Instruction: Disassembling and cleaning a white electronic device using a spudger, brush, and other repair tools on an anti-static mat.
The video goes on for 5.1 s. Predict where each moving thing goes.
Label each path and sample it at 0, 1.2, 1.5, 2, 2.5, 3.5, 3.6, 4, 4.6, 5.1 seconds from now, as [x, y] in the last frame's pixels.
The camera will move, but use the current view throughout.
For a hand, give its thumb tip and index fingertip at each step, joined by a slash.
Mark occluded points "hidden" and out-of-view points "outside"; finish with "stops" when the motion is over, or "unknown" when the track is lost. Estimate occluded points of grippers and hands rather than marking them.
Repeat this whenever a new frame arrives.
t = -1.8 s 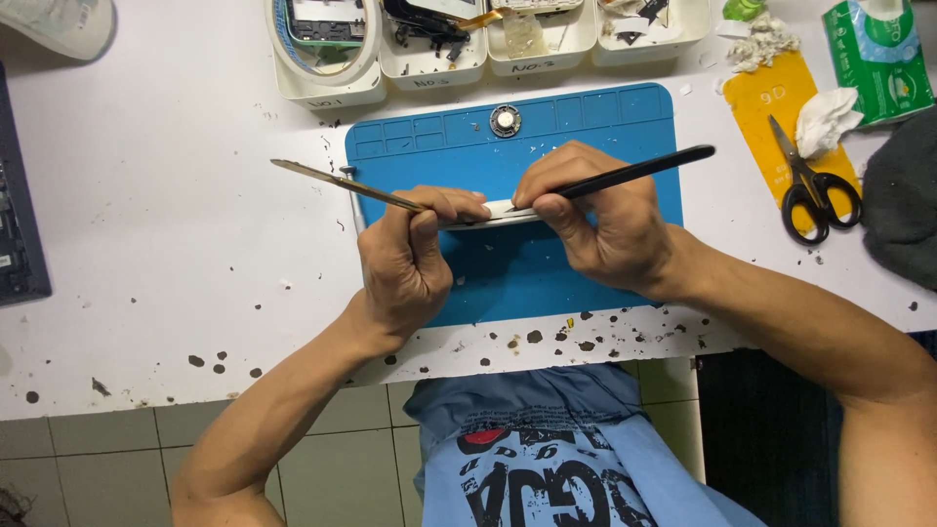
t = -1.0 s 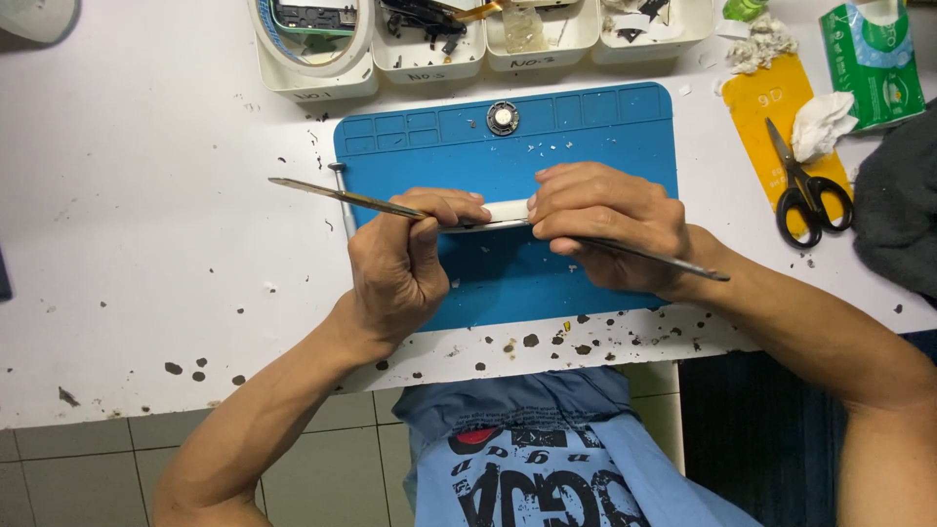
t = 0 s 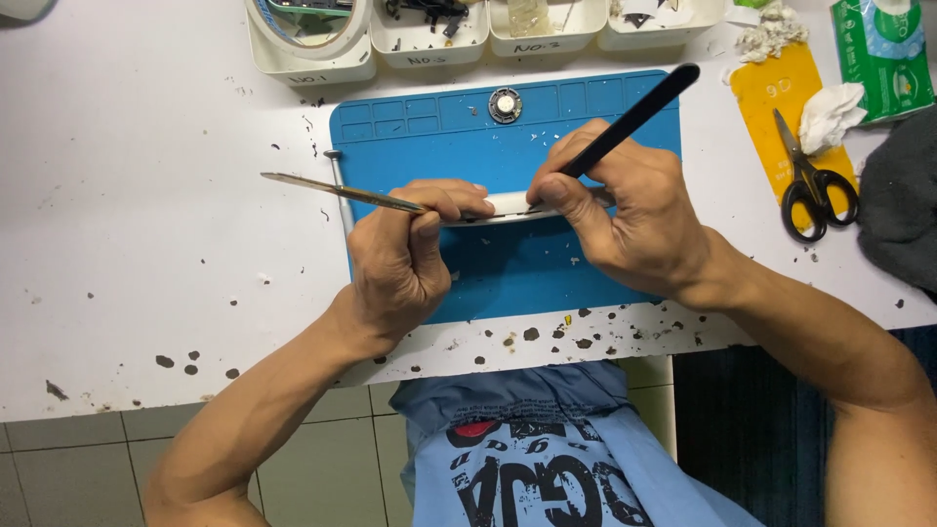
white power bank: [502, 208] [520, 205] [522, 206] [524, 212] [522, 200] [518, 200] [519, 202] [523, 199] [529, 196] [533, 197]
black tweezers: [612, 136] [621, 142] [623, 145] [661, 168] [661, 228] [638, 159] [633, 137] [619, 106] [625, 116] [627, 124]
metal spudger: [372, 198] [357, 297] [399, 291] [432, 284] [429, 285] [429, 271] [428, 267] [372, 269] [424, 286] [451, 283]
left hand: [431, 220]/[458, 212] [441, 255]/[460, 243] [465, 251]/[482, 240] [486, 262]/[506, 245] [485, 249]/[505, 233] [482, 243]/[506, 228] [478, 241]/[502, 226] [454, 252]/[485, 232] [495, 249]/[518, 234] [511, 252]/[530, 236]
right hand: [544, 185]/[538, 196] [552, 187]/[541, 191] [552, 188]/[544, 195] [579, 187]/[553, 201] [577, 226]/[550, 219] [559, 183]/[544, 191] [558, 169]/[543, 186] [563, 143]/[545, 177] [564, 153]/[541, 174] [564, 156]/[543, 178]

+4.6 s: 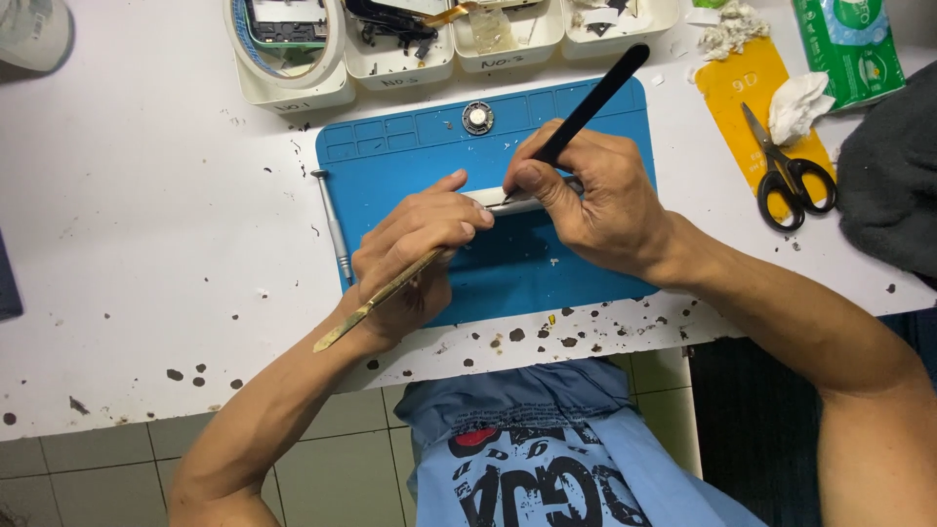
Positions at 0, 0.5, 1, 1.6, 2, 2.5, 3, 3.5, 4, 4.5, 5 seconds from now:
black tweezers: [577, 120] [579, 127] [642, 124] [649, 229] [639, 233] [588, 295] [627, 156] [605, 91] [673, 191] [658, 224] [639, 122]
metal spudger: [389, 288] [415, 284] [411, 262] [410, 270] [409, 268] [429, 274] [419, 257] [413, 257] [407, 259] [406, 263] [395, 255]
left hand: [453, 251]/[478, 236] [467, 252]/[488, 237] [466, 240]/[486, 226] [466, 238]/[486, 225] [466, 238]/[486, 224] [474, 234]/[491, 224] [470, 229]/[488, 219] [467, 226]/[487, 216] [466, 229]/[486, 219] [464, 229]/[487, 216] [456, 231]/[481, 214]
right hand: [522, 158]/[505, 179] [521, 162]/[507, 183] [569, 151]/[541, 171] [560, 219]/[539, 209] [555, 222]/[535, 211] [533, 252]/[518, 235] [546, 175]/[535, 184] [542, 131]/[526, 161] [588, 192]/[565, 190] [572, 213]/[552, 203] [567, 156]/[552, 171]

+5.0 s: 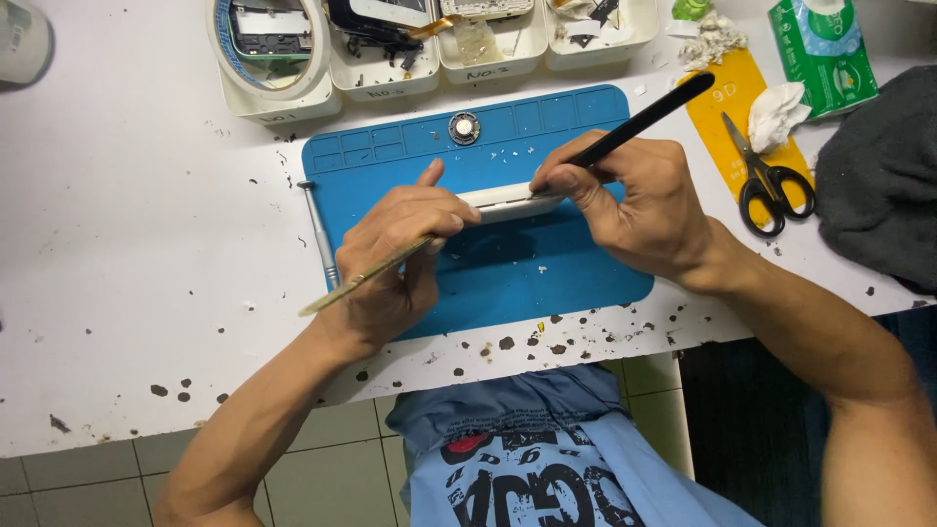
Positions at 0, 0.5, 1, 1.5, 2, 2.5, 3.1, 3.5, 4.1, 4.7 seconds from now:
black tweezers: [621, 133] [621, 125] [622, 131] [622, 146] [681, 143] [665, 198] [634, 258] [641, 164] [645, 154] [611, 173]
metal spudger: [381, 268] [398, 263] [431, 264] [485, 284] [468, 262] [469, 275] [474, 265] [465, 257] [451, 244] [449, 241]
left hand: [442, 243]/[466, 226] [466, 237]/[490, 226] [485, 232]/[508, 222] [511, 238]/[525, 235] [504, 230]/[522, 220] [507, 232]/[526, 224] [511, 233]/[529, 226] [505, 227]/[525, 223] [489, 220]/[505, 209] [489, 220]/[508, 206]
right hand: [551, 166]/[537, 181] [557, 151]/[535, 176] [558, 157]/[536, 181] [558, 165]/[542, 179] [599, 163]/[575, 168] [588, 198]/[568, 193] [562, 238]/[550, 221] [575, 178]/[558, 190] [617, 174]/[593, 137] [622, 212]/[613, 154]

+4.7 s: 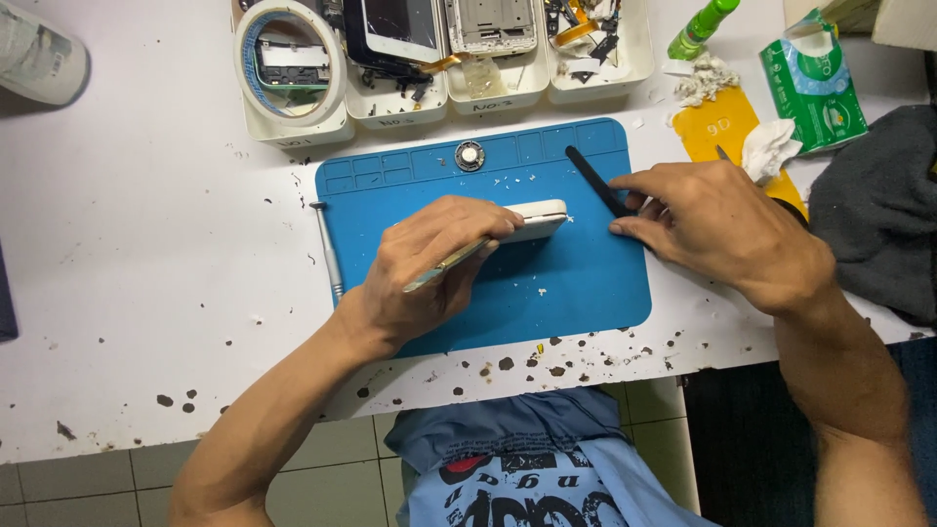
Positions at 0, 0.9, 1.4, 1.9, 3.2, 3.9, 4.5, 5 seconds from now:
black tweezers: [609, 199] [572, 179] stops
metal spudger: [451, 261] [310, 229] [384, 231] [395, 188] stops
left hand: [489, 242]/[507, 229] [320, 257]/[310, 214] [376, 270]/[381, 250] [411, 189]/[412, 189] [480, 231]/[448, 129] [500, 239]/[453, 130] [497, 246]/[453, 131] [507, 254]/[455, 134]
right hand: [619, 236]/[612, 181] [538, 247]/[528, 202] [541, 236]/[526, 197] [539, 239]/[524, 206] [501, 267]/[485, 180] [506, 267]/[492, 173] [510, 259]/[492, 177] [507, 260]/[491, 180]

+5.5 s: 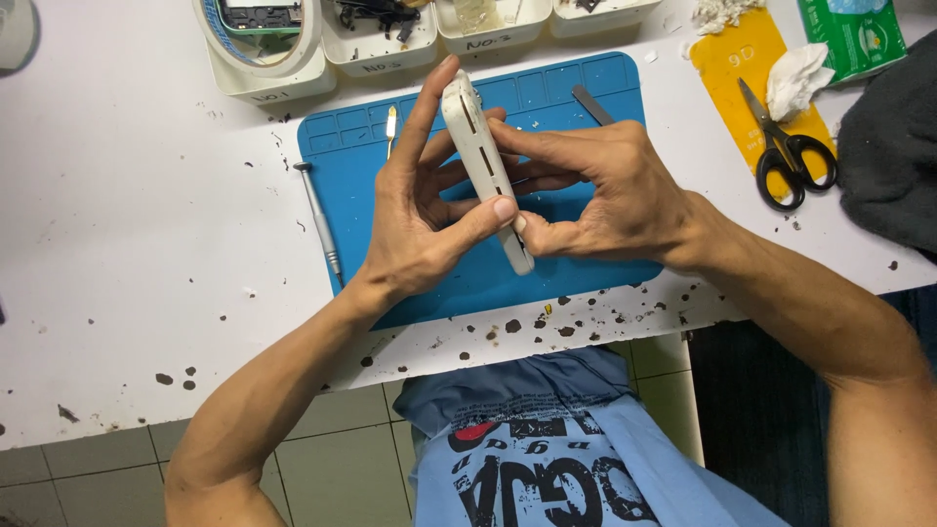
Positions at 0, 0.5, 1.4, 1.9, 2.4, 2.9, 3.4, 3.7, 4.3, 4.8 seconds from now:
white power bank: [488, 171] [458, 161] [487, 188] [488, 196] [460, 188] [456, 194] [453, 188] [453, 194] [461, 200] [464, 200]
black tweezers: [593, 107] [593, 107] [692, 44] outside [645, 78] [686, 110] [665, 163] [660, 176] [598, 57] [542, 19]
left hand: [513, 206]/[446, 67] [484, 186]/[413, 59] [512, 257]/[464, 100] [494, 265]/[483, 113] [460, 260]/[493, 118] [389, 193]/[521, 155] [394, 197]/[511, 171] [396, 204]/[514, 165] [403, 210]/[514, 180] [399, 207]/[489, 203]
right hand: [517, 216]/[495, 125] [571, 213]/[547, 128] [646, 126]/[641, 92] [596, 110]/[611, 54] [571, 144]/[577, 110] [583, 164]/[591, 130] [573, 196]/[561, 188] [573, 201]/[562, 193] [524, 159]/[518, 121] [492, 129]/[493, 90]

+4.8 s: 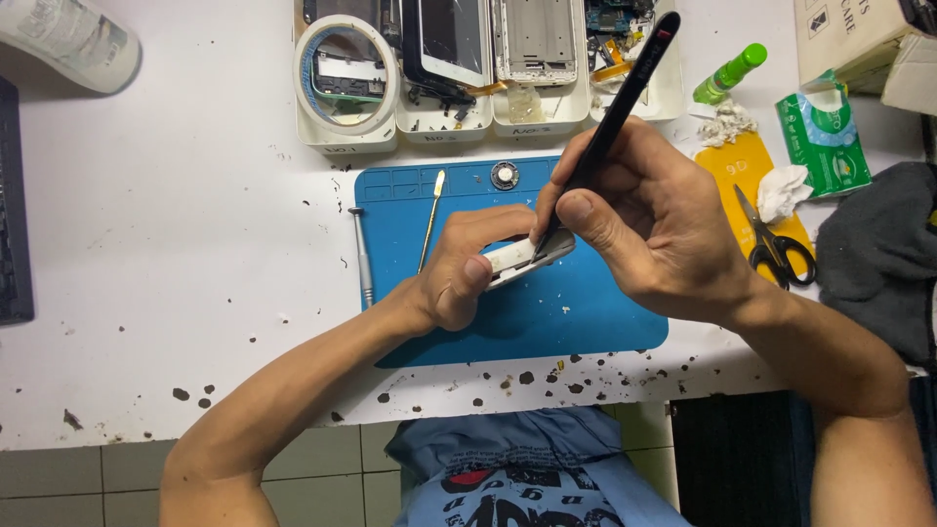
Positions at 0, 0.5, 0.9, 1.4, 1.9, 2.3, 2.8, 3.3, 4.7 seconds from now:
white power bank: [520, 258] [516, 249] [508, 247] [519, 254] [518, 249] [514, 244] [513, 244] [514, 249] [490, 231]
black tweezers: [608, 132] [669, 153] [682, 222] [616, 125] [647, 123] [724, 178] [651, 116] [606, 115] [605, 207]
left hand: [477, 258]/[532, 262] [470, 251]/[555, 241] [468, 246]/[553, 233] [477, 258]/[554, 244] [472, 248]/[552, 238] [463, 246]/[556, 234] [465, 244]/[553, 229] [464, 251]/[553, 238] [420, 178]/[522, 166]
right hand: [561, 206]/[560, 176] [606, 208]/[619, 178] [591, 242]/[598, 229] [575, 193]/[574, 167] [602, 181]/[598, 149] [644, 216]/[662, 192] [603, 178]/[601, 152] [581, 169]/[569, 148] [584, 236]/[592, 178]

